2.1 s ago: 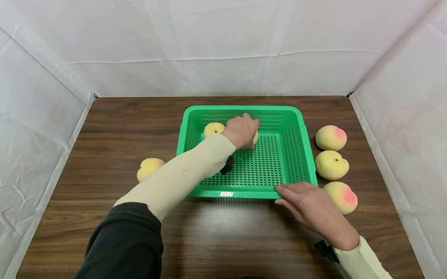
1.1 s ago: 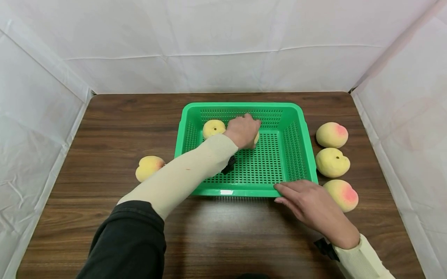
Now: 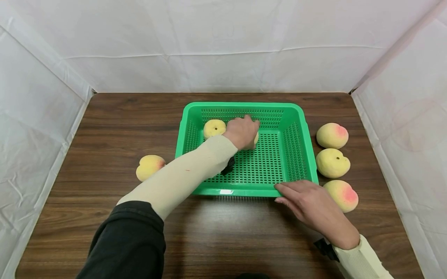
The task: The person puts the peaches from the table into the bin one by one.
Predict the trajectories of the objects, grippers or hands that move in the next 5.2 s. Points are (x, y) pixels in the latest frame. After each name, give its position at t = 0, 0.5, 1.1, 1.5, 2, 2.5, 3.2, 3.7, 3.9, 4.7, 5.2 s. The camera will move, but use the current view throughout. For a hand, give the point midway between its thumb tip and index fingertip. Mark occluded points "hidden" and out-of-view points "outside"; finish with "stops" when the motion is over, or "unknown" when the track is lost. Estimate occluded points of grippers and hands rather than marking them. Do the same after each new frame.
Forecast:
left hand: (258, 135) (259, 135) (258, 137) (257, 135) (258, 133) (257, 133) (254, 132) (252, 132) (251, 131) (238, 126) (223, 123)

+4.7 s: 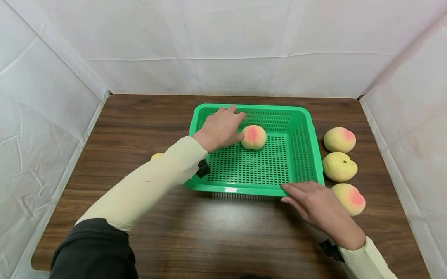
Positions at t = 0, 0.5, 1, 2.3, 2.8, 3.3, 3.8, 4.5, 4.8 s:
left hand: (246, 128) (232, 124) (217, 123) (179, 139) (175, 153) (175, 165) stops

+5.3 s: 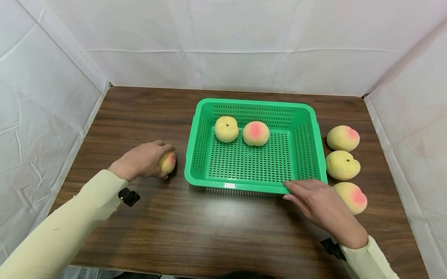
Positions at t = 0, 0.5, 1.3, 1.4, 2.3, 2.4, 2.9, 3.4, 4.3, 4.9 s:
yellow peach with pink tip: (163, 161) (161, 161) (157, 160) (156, 160) (155, 158) (154, 157) (155, 156) (159, 155) (171, 153) (180, 151)
left hand: (174, 163) (172, 163) (168, 161) (168, 161) (164, 160) (164, 159) (164, 159) (167, 159) (177, 158) (186, 154)

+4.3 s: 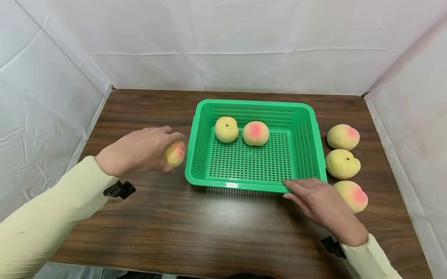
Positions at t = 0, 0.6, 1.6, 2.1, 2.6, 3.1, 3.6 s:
yellow peach with pink tip: (171, 153) (180, 151) (198, 149) (207, 149) (216, 148) (225, 147) (236, 146)
left hand: (177, 158) (186, 154) (202, 153) (211, 152) (221, 150) (228, 150) (240, 148)

